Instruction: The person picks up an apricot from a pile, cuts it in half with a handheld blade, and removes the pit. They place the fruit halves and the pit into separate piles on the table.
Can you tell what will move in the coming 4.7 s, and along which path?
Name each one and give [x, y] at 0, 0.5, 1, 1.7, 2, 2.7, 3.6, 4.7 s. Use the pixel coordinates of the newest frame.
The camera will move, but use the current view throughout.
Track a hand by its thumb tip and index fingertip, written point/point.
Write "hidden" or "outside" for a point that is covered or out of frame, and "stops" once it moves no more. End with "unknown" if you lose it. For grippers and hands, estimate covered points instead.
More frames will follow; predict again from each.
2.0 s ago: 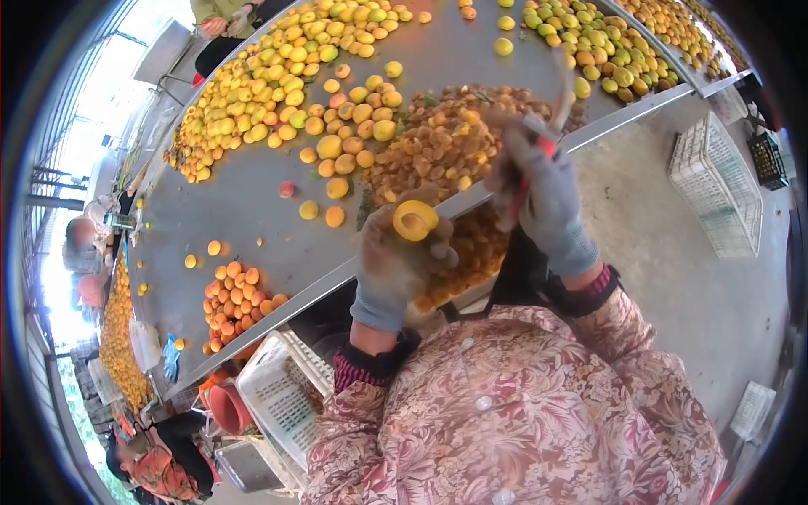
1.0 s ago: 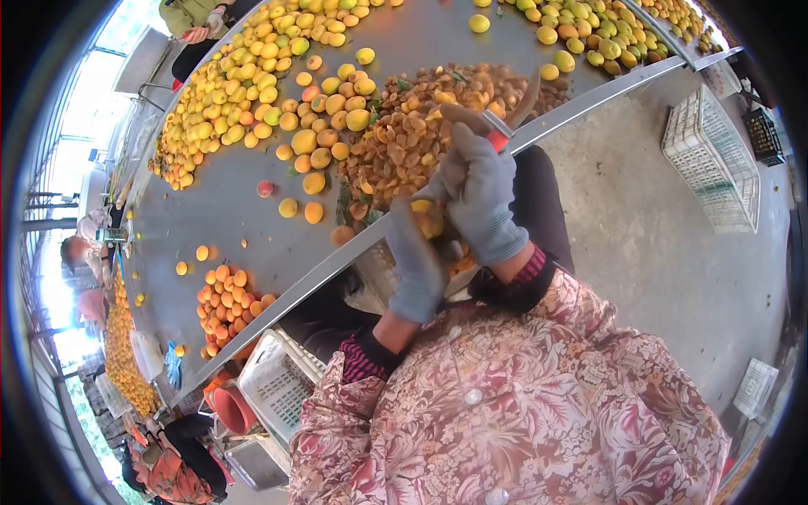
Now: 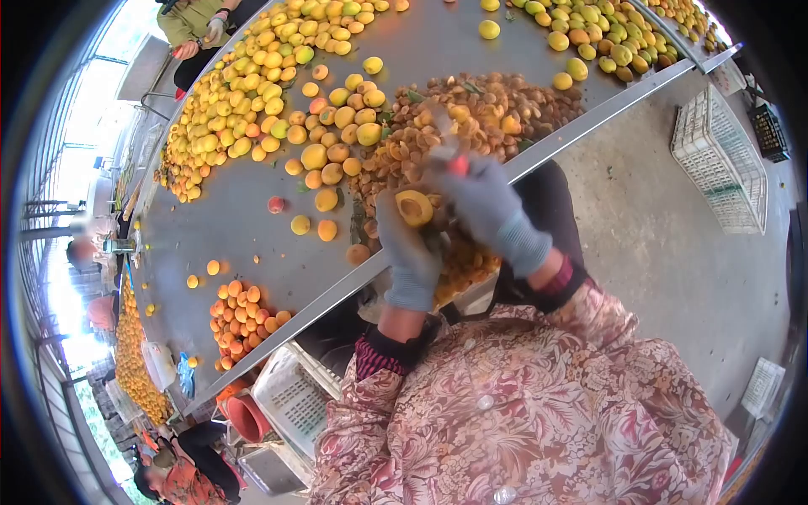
red-handled curved knife: [456, 160] [480, 171] [443, 225] [414, 201] [498, 119] [560, 196] [446, 279] [429, 218]
yellow apricot half: [414, 207] [420, 233] [418, 241] [429, 271] [434, 283] hidden hidden hidden
large yellow apricot: [326, 199] [326, 199] [326, 199] [326, 199] [326, 199] [326, 199] [345, 231] [382, 247]
left hand: [386, 194]/[416, 192] [406, 213]/[431, 215] [403, 221]/[433, 217] [382, 215]/[403, 203] [444, 290]/[441, 256] [331, 205]/[317, 195] [331, 255]/[329, 196] [347, 251]/[376, 220]
right hand: [435, 180]/[426, 174] [449, 197]/[447, 193] [420, 247]/[427, 235] [403, 224]/[407, 214] [470, 138]/[470, 131] [541, 203]/[531, 204] [432, 302]/[436, 292] [406, 231]/[401, 242]

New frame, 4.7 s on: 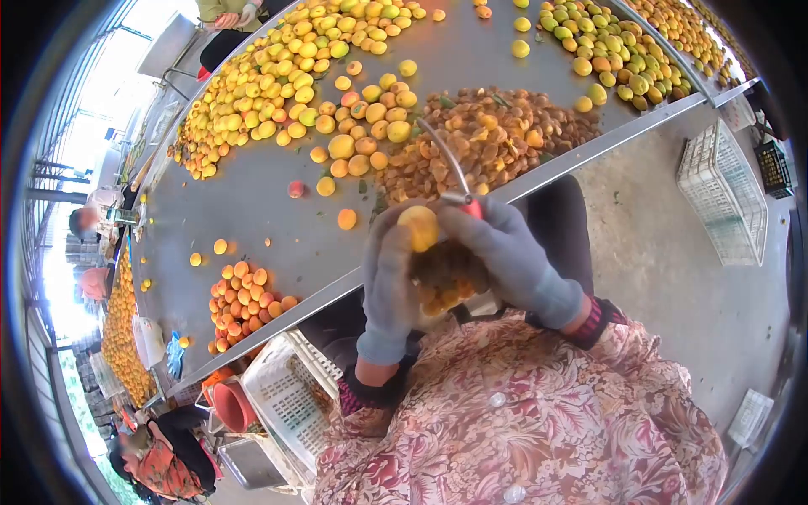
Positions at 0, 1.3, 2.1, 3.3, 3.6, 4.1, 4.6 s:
red-handled curved knife: [468, 205] [467, 198] [465, 191] [558, 156] [573, 155] [557, 160] [534, 137]
large yellow apricot: [418, 229] [433, 224] hidden [441, 225] [461, 236] [466, 236] [456, 206]
left hand: [387, 226]/[414, 205] [459, 233]/[436, 216] [450, 205]/[434, 202] [413, 207]/[457, 191] [441, 211]/[477, 222] [473, 236]/[474, 224] [444, 186]/[462, 197]
right hand: [448, 213]/[438, 225] [435, 202]/[439, 229] [441, 187]/[435, 202] [518, 155]/[494, 146] [541, 137]/[510, 115] [533, 138]/[507, 123] [507, 116]/[494, 113]

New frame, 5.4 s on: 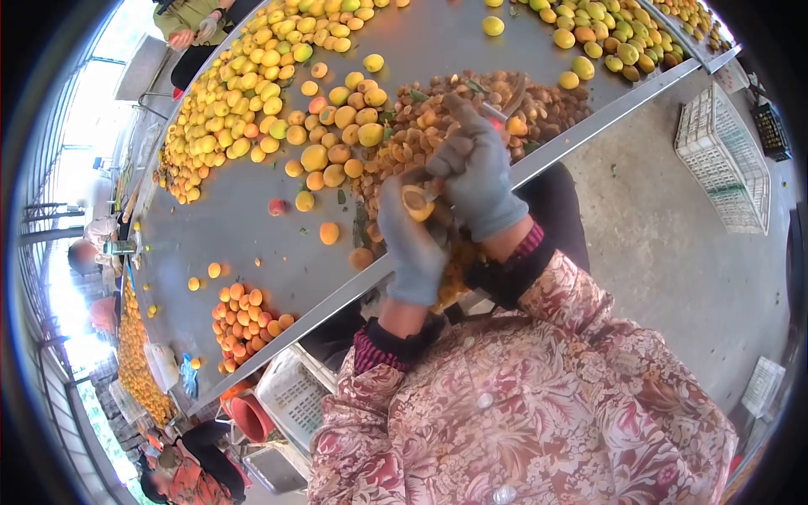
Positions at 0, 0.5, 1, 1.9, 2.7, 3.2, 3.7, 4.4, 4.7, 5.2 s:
red-handled curved knife: [497, 121] [464, 100] [435, 195] [493, 150] [479, 251] [575, 172] [471, 214] [474, 297] [472, 298] [445, 270]
large yellow apricot: [417, 202] [408, 194] [425, 243] hidden hidden hidden hidden hidden hidden hidden
dull orange apricot: [361, 258] [361, 258] [361, 258] [353, 250] [382, 262] [447, 275] [423, 270] [391, 263] [398, 268] [405, 242]
left hand: [402, 174]/[433, 168] [386, 175]/[414, 164] [401, 214]/[429, 218] [354, 256]/[340, 226] [404, 280]/[372, 227] [454, 301]/[452, 244] [455, 290]/[450, 248] [405, 286]/[387, 233] [405, 287]/[399, 240] [386, 250]/[416, 225]
right hand: [464, 107]/[445, 101] [439, 105]/[426, 100] [415, 207]/[419, 207] [462, 160]/[454, 160] [456, 255]/[448, 269] [575, 157]/[493, 147] [500, 144]/[462, 166] [461, 318]/[472, 306] [460, 318]/[472, 303] [438, 288]/[453, 276]

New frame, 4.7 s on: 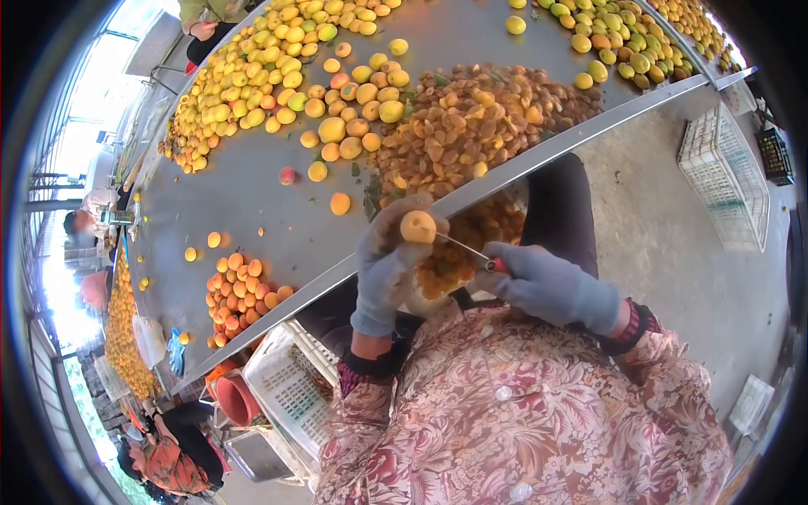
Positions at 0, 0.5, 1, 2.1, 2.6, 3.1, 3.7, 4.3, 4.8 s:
red-handled curved knife: [490, 263] [460, 240] [467, 245] [472, 236] [501, 231] [475, 197] [474, 159] [506, 196] [571, 140]
dull orange apricot: [418, 229] [426, 206] [435, 207] [428, 209] [408, 207] [406, 208] [404, 209] [410, 219] [448, 230]
left hand: [424, 247]/[422, 199] [406, 211]/[437, 190] [410, 208]/[450, 192] [408, 198]/[455, 200] [385, 198]/[443, 210] [462, 224]/[433, 213] [390, 187]/[425, 188] [383, 211]/[422, 192] [413, 204]/[463, 203]
right hand: [478, 280]/[488, 271] [453, 256]/[467, 248] [456, 256]/[472, 253] [455, 249]/[460, 243] [474, 241]/[468, 238] [454, 200]/[446, 215] [440, 177]/[436, 195] [489, 198]/[487, 197] [540, 121]/[494, 98]

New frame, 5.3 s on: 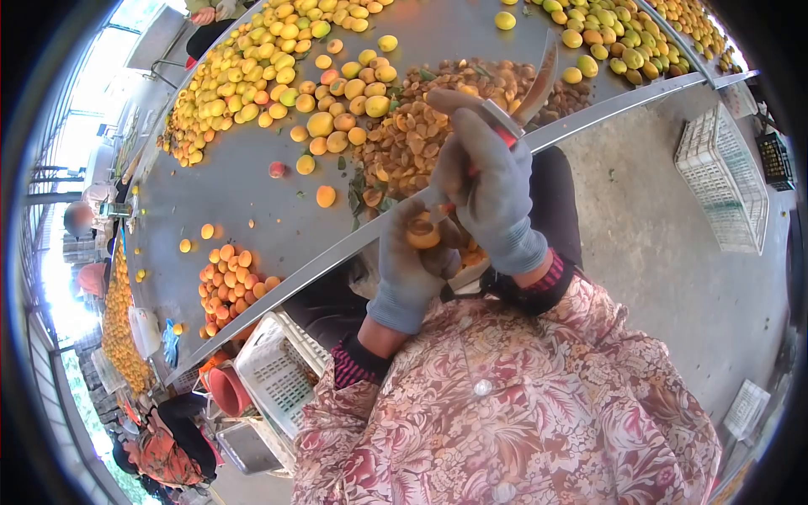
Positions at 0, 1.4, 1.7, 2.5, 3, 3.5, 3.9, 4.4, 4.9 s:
red-handled curved knife: [508, 133] [472, 109] [489, 83] [456, 125] [484, 106] [457, 246] [454, 255] [449, 252] [438, 232]
dull orange apricot: [423, 232] [417, 175] [400, 168] hidden hidden hidden hidden hidden hidden
bright orange apricot: [326, 196] [326, 196] [326, 196] [325, 196] [363, 191] [371, 193] [377, 211] [390, 216] [399, 198]
left hand: [404, 197]/[433, 213] [407, 156]/[427, 170] [377, 150]/[415, 163] [340, 199]/[324, 186] [373, 203]/[362, 158] [381, 207]/[360, 163] [388, 222]/[365, 183] [387, 224]/[392, 190] [373, 199]/[414, 182]
right hand: [473, 115]/[436, 102] [458, 90]/[449, 88] [462, 73]/[448, 74] [432, 135]/[425, 130] [459, 107]/[427, 108] [439, 256]/[446, 262] [446, 272]/[465, 264] [441, 274]/[460, 261] [429, 252]/[450, 240]

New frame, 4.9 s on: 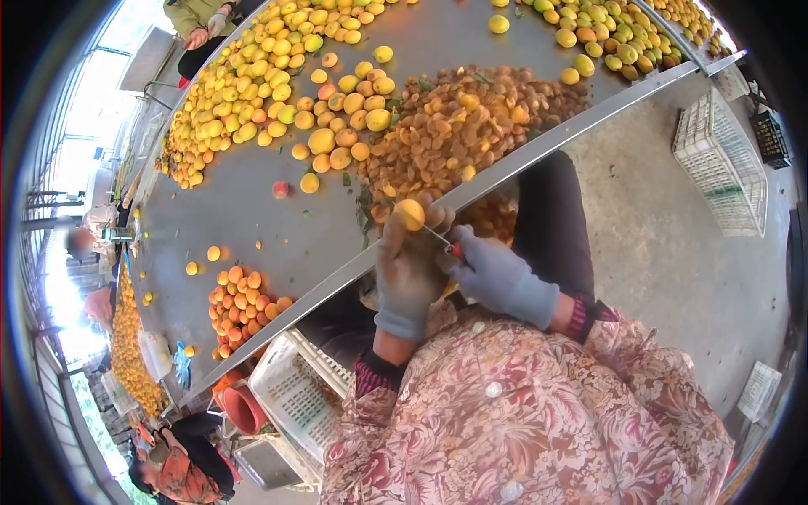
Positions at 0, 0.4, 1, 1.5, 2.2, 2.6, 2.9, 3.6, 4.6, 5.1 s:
red-handled curved knife: [451, 247] [456, 240] [451, 189] [478, 237] [448, 200] [494, 224] [473, 197] [454, 214] [469, 227] [505, 175]
bright orange apricot: [409, 215] [421, 212] [412, 168] [384, 188] [418, 224] [390, 226] [407, 230] hidden [438, 252] [439, 248]
left hand: [386, 220]/[424, 199] [395, 218]/[435, 196] [396, 164]/[424, 158] [389, 191]/[426, 184] [390, 213]/[423, 194] [367, 216]/[408, 184] [383, 220]/[423, 194] [439, 228]/[430, 223] [430, 202]/[452, 220] [420, 224]/[433, 224]
right hand: [444, 268]/[463, 254] [446, 258]/[459, 252] [436, 209]/[454, 214] [462, 246]/[473, 222] [424, 232]/[418, 211] [477, 240]/[480, 226] [450, 208]/[447, 222] [432, 217]/[440, 225] [443, 242]/[429, 228] [484, 182]/[474, 201]

